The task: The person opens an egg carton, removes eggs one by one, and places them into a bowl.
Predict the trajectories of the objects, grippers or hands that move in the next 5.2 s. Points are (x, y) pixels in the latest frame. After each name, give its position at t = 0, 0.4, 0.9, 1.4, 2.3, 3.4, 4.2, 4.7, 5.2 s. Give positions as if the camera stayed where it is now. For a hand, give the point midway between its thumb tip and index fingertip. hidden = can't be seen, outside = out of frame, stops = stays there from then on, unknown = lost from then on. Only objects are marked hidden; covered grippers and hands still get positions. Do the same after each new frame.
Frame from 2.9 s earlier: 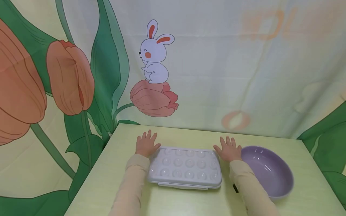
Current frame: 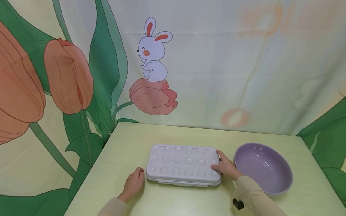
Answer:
left hand: (144, 164) (154, 176) (163, 176) (165, 174) (168, 173) (180, 175) (182, 174) (187, 182) (164, 162)

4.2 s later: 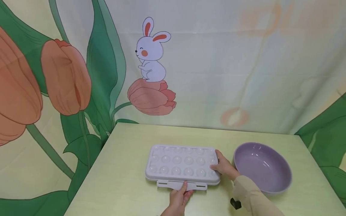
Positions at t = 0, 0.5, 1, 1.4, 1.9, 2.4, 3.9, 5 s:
white plastic egg carton with hinged lid: (183, 166) (183, 165) (183, 166) (183, 165) (183, 165) (183, 163) (184, 153) (184, 151)
left hand: (182, 174) (186, 182) (163, 162) (144, 156) (145, 159) (144, 152) (151, 132) (154, 136)
right hand: (206, 152) (205, 152) (207, 153) (209, 160) (209, 162) (211, 155) (211, 132) (206, 135)

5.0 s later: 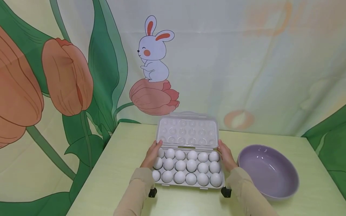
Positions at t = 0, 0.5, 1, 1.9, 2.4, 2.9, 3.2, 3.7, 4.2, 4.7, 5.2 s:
white egg: (216, 180) (216, 180) (216, 180) (216, 180) (216, 180) (216, 180) (216, 180) (214, 181) (214, 181) (216, 173) (241, 158)
left hand: (156, 137) (157, 138) (157, 139) (159, 143) (149, 145) (152, 156) stops
right hand: (210, 137) (208, 139) (208, 140) (208, 143) (207, 149) (207, 164) (206, 168) (205, 172) (205, 172) (208, 165) (228, 150)

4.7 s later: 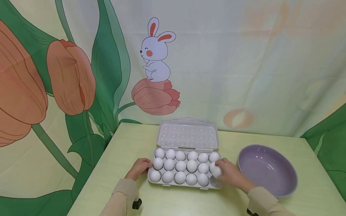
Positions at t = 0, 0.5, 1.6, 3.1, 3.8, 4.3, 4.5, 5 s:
white egg: (216, 172) (241, 156) (252, 163) (248, 164) stops
right hand: (209, 164) (228, 149) (239, 155) (237, 157) (238, 153) (225, 142) (218, 144) (208, 154)

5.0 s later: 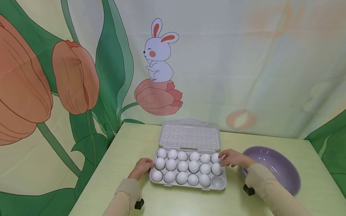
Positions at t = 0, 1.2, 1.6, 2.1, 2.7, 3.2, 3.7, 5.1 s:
white egg: (217, 169) (215, 169) (215, 169) (215, 167) (230, 149) (252, 148) (261, 155) (258, 162)
right hand: (210, 155) (206, 162) (206, 162) (207, 161) (219, 145) (237, 143) (246, 151) (243, 154)

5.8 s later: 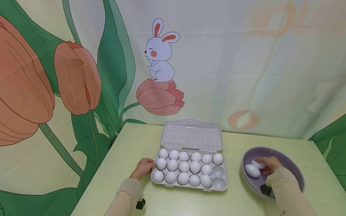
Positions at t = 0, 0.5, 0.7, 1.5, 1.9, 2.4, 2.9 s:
right hand: (245, 156) (245, 157) (247, 156) (215, 144) (209, 151) stops

